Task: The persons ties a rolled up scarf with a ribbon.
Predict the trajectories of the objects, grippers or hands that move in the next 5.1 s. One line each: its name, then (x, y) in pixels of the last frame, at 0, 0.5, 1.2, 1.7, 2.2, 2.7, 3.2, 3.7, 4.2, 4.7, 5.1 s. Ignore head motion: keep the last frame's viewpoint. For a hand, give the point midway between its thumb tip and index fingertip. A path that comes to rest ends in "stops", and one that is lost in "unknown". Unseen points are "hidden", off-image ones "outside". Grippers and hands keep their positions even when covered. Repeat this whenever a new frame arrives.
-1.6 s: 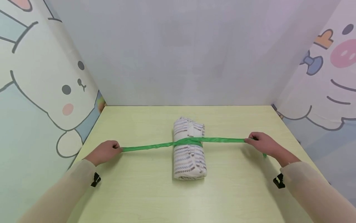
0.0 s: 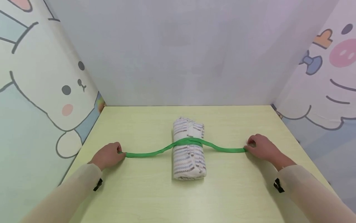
left hand: (119, 157) (117, 148) (151, 150) (163, 159) (169, 157) (168, 148) (160, 141) (163, 136) (164, 136) (163, 132) (171, 129)
right hand: (249, 148) (245, 143) (220, 146) (212, 150) (203, 156) (205, 145) (213, 139) (210, 138) (211, 134) (213, 132) (204, 130)

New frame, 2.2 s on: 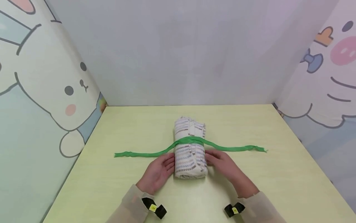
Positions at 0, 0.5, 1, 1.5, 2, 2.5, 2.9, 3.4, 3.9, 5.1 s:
left hand: (171, 156) (170, 147) (162, 140) (165, 135) (165, 135) (165, 132) (173, 129) (184, 128) (187, 125) (190, 128)
right hand: (205, 155) (207, 144) (215, 138) (211, 137) (212, 133) (214, 131) (205, 129) (197, 130) (188, 125) (188, 135)

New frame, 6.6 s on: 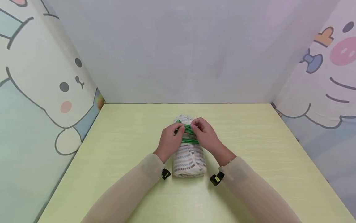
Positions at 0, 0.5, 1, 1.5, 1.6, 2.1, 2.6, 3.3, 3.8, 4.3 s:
left hand: (186, 128) (186, 124) (187, 127) (187, 126) (187, 124) (182, 121) (180, 131) (163, 136) (147, 140) (145, 146)
right hand: (191, 126) (189, 129) (190, 129) (191, 127) (192, 125) (204, 121) (208, 129) (220, 131) (231, 131) (232, 138)

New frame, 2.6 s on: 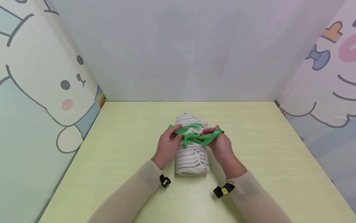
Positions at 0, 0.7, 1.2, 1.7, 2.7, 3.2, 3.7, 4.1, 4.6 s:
left hand: (182, 130) (164, 135) (147, 139) (146, 145) (178, 146) (178, 141) (174, 140) (169, 145) (161, 145)
right hand: (210, 128) (222, 130) (234, 131) (235, 137) (197, 136) (201, 135) (203, 138) (206, 141) (217, 139)

